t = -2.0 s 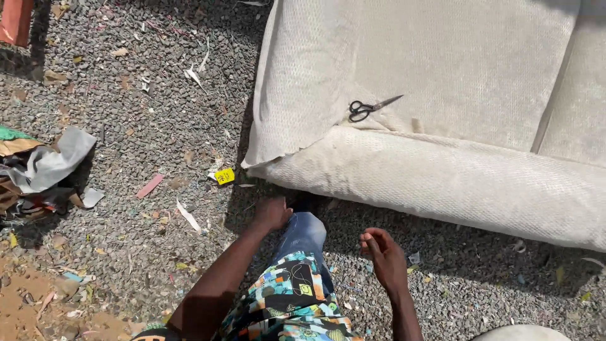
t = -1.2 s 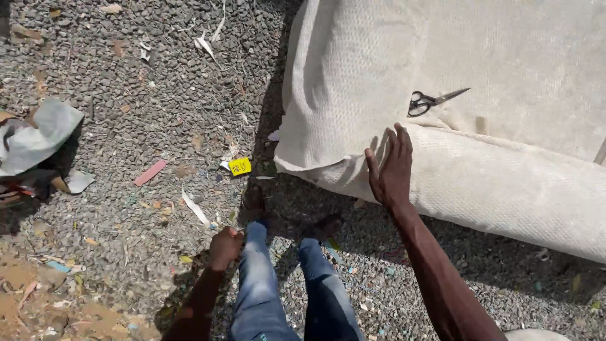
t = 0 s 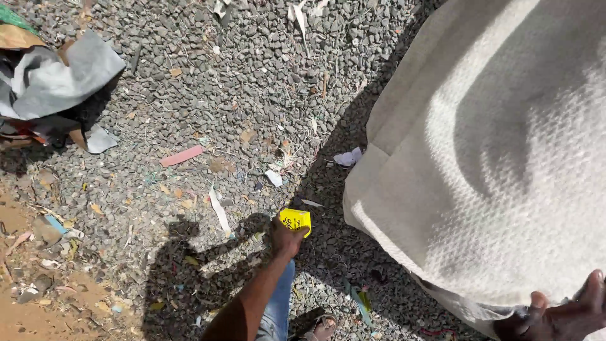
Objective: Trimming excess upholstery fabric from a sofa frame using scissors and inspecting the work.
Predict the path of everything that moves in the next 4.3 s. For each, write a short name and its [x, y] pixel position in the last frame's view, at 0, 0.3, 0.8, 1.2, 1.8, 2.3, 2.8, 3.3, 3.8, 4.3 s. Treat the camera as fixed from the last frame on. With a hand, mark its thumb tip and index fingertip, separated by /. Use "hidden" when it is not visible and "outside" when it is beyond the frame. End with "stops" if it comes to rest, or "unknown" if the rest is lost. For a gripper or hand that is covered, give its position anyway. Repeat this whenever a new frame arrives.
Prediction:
small yellow cardboard box of tacks: [295, 222] [300, 287] outside outside outside outside hidden outside outside outside
left hand: [307, 227]/[277, 213] [311, 266]/[287, 238] outside/[344, 304] outside [503, 329]/outside outside outside outside outside outside
right hand: [538, 291]/[596, 271] [533, 265]/outside outside outside outside outside outside outside outside outside

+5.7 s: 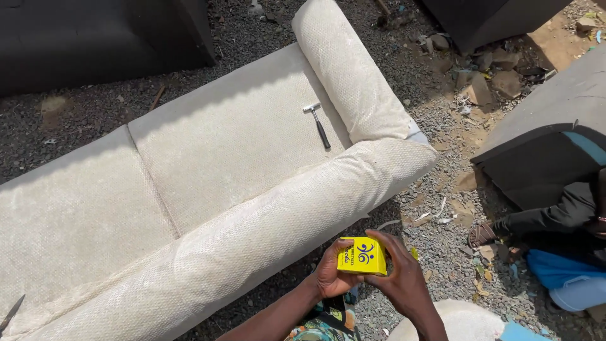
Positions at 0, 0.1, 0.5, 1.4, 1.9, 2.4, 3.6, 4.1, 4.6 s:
small yellow cardboard box of tacks: [362, 256] [367, 239] [405, 199] [477, 111] [449, 87] [419, 74] outside outside outside
left hand: [348, 243]/[364, 246] [356, 227]/[366, 228] [396, 181]/[407, 187] [457, 97]/[475, 112] [428, 83]/[437, 90] [403, 69]/[404, 75] outside outside outside
right hand: [363, 284]/[368, 233] [373, 262]/[372, 217] [416, 207]/[406, 173] [486, 108]/[472, 103] [456, 86]/[456, 83] [426, 61]/[419, 59] outside outside outside

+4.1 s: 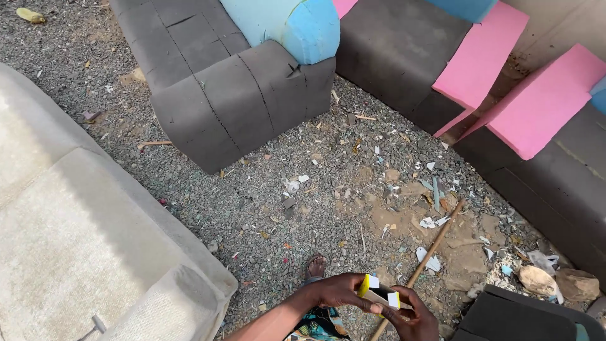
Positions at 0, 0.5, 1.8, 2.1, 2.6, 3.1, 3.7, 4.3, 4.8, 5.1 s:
small yellow cardboard box of tacks: [381, 294] [378, 259] [404, 157] [408, 148] [393, 145] [382, 156] [338, 202] [358, 190] [362, 136] [350, 128]
left hand: [375, 306]/[380, 297] [383, 268]/[377, 259] [415, 165]/[402, 160] [415, 158]/[400, 149] [405, 151]/[383, 148] [395, 162]/[373, 162] [350, 210]/[338, 202] [364, 206]/[353, 190] [366, 153]/[340, 139] [358, 137]/[333, 130]
right hand: [381, 313]/[392, 296] [446, 106]/[493, 56] [436, 136]/[428, 136] [421, 136]/[418, 127] [421, 112]/[412, 111] [422, 98]/[414, 84] [369, 158]/[360, 151] [372, 189]/[360, 179] [373, 136]/[366, 127] [359, 126]/[358, 119]

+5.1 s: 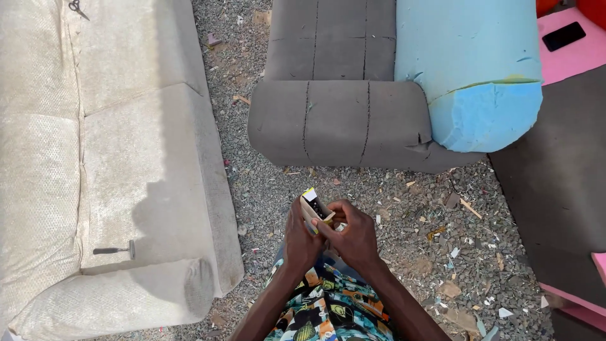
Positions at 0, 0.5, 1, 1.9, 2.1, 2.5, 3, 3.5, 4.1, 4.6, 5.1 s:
small yellow cardboard box of tacks: [315, 209] [290, 212] [272, 151] [270, 164] [271, 164] [280, 149] [302, 197] [332, 175] [263, 193] [209, 189] [215, 203]
left hand: [326, 222]/[302, 196] [294, 195]/[275, 171] [261, 132]/[260, 110] [277, 139]/[252, 114] [275, 136]/[256, 109] [270, 123]/[265, 100] [273, 156]/[270, 126] [280, 159]/[276, 139] [202, 188]/[186, 178] [182, 181]/[162, 182] [205, 185]/[180, 195]
right hand: [317, 221]/[327, 206] [330, 189]/[331, 189] [340, 161]/[341, 162] [344, 144]/[344, 146] [341, 143]/[341, 146] [325, 129]/[328, 131] [279, 172]/[282, 144] [292, 172]/[303, 151] [216, 188]/[222, 169] [329, 225]/[331, 215] [288, 216]/[297, 211]

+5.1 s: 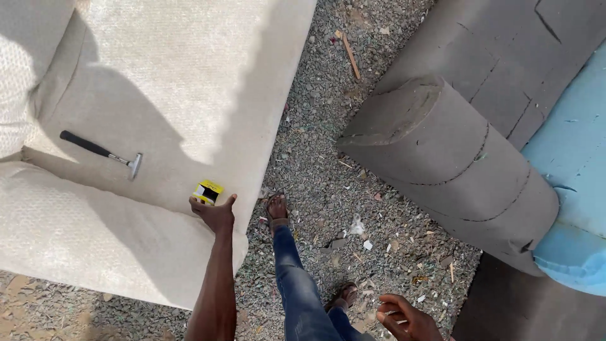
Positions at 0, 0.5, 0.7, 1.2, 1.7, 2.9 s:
small yellow cardboard box of tacks: [207, 193] [213, 268] [213, 268] [213, 268] [213, 268] hidden
left hand: [235, 196]/[193, 197] [283, 282]/[253, 285] [299, 304]/[284, 297] outside/[295, 335] outside/[305, 333] [194, 163]/[204, 171]
right hand: [384, 317]/[383, 302] outside outside outside outside outside

